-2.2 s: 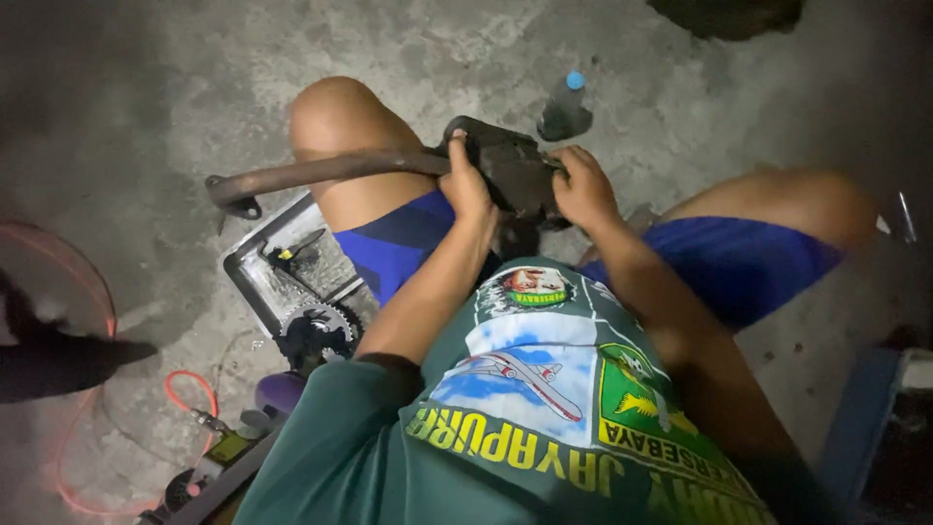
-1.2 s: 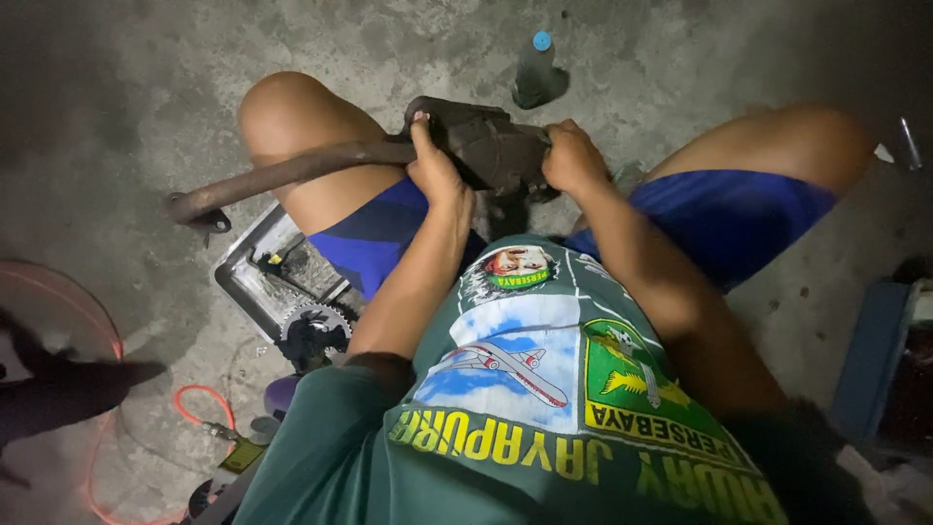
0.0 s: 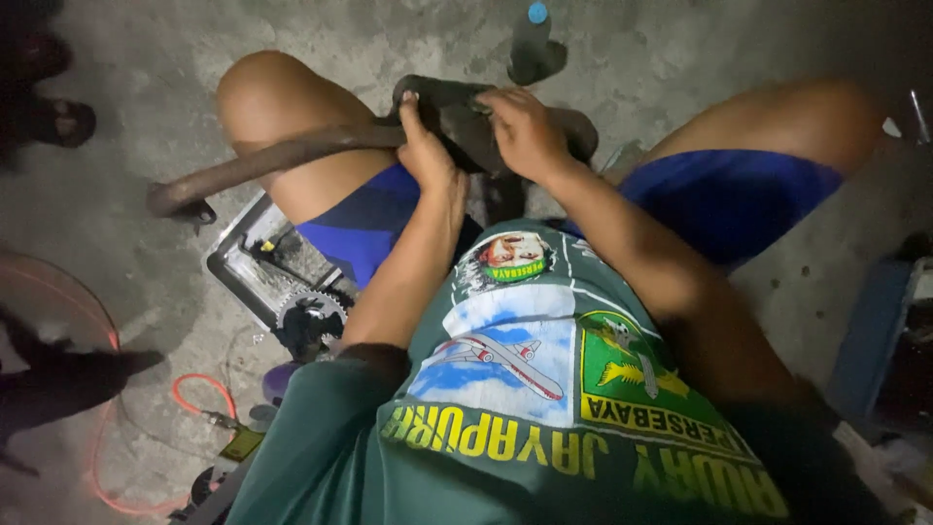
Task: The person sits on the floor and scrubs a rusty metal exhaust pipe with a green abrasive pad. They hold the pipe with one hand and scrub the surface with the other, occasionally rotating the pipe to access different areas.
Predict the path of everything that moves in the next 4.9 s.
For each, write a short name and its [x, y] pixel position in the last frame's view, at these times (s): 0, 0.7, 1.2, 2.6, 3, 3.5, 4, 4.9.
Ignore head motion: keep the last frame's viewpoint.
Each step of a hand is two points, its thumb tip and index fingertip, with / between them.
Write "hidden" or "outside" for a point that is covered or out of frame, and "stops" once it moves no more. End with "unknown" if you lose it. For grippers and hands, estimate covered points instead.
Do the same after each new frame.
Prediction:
rusty metal exhaust pipe: [446, 134] [446, 135] [446, 135] [446, 135] [447, 132] [442, 139] [418, 153] [476, 157]
green abrasive pad: [483, 105] [516, 111] [505, 105] [538, 113] [539, 125] [537, 123] [538, 127] [540, 134]
left hand: [406, 100]/[432, 100] [403, 104]/[427, 105] [405, 106]/[429, 105] [399, 109]/[427, 110] [400, 102]/[425, 104] [423, 170]/[440, 155] [467, 126]/[525, 119] [479, 119]/[449, 93]
right hand: [498, 117]/[480, 98] [533, 124]/[514, 101] [522, 119]/[500, 100] [551, 121]/[540, 103] [539, 135]/[538, 127] [540, 134]/[539, 123] [543, 126]/[539, 123] [541, 141]/[546, 139]

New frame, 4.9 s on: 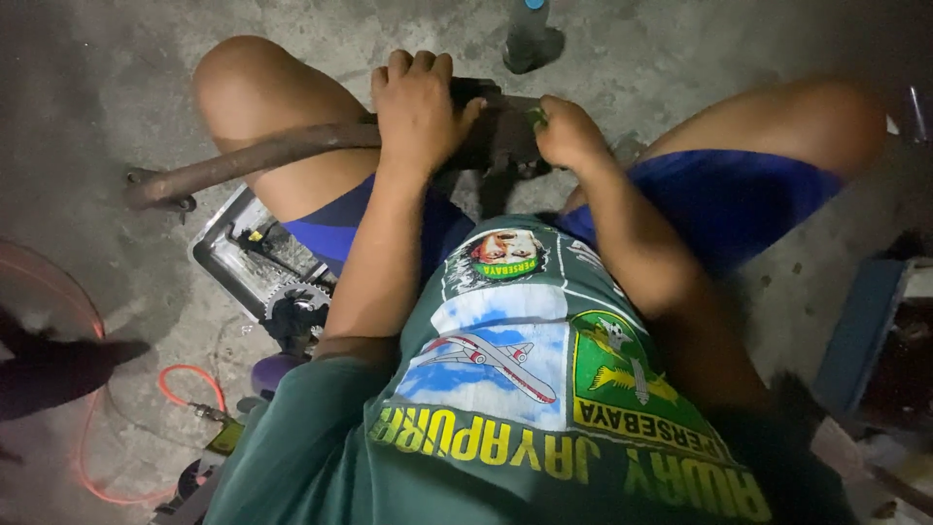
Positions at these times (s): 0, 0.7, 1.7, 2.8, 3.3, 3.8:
rusty metal exhaust pipe: [469, 140] [471, 139] [465, 136] [431, 125] [466, 63] [449, 91]
green abrasive pad: [538, 115] [539, 113] [528, 105] [533, 97] [566, 73] [564, 73]
left hand: [473, 100]/[441, 71] [463, 108]/[439, 74] [447, 99]/[440, 76] [55, 196]/[117, 192] outside [42, 132]/[7, 15]
right hand: [539, 123]/[543, 121] [540, 121]/[543, 118] [524, 114]/[517, 100] [531, 103]/[533, 83] [564, 76]/[571, 59] [560, 78]/[561, 68]

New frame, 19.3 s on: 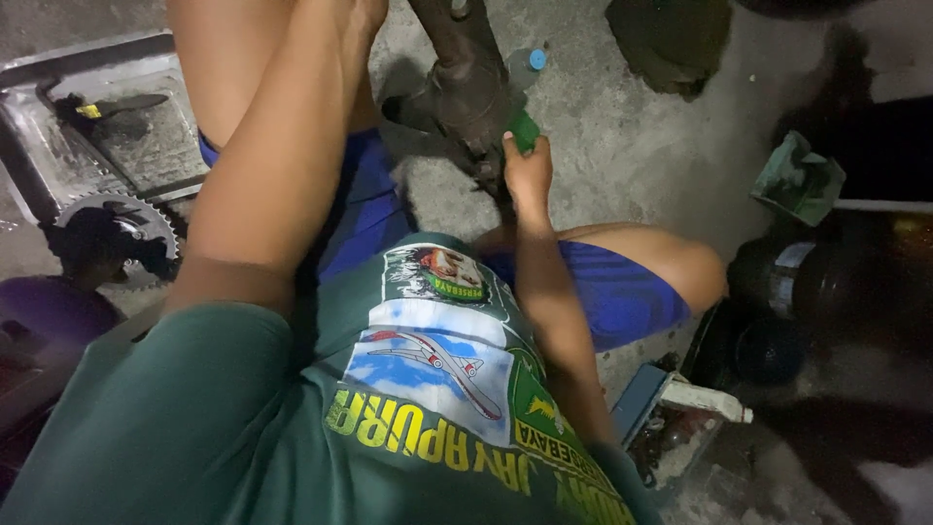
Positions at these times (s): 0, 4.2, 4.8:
right hand: [509, 135]/[521, 141] [505, 124]/[494, 148] [508, 121]/[496, 147]

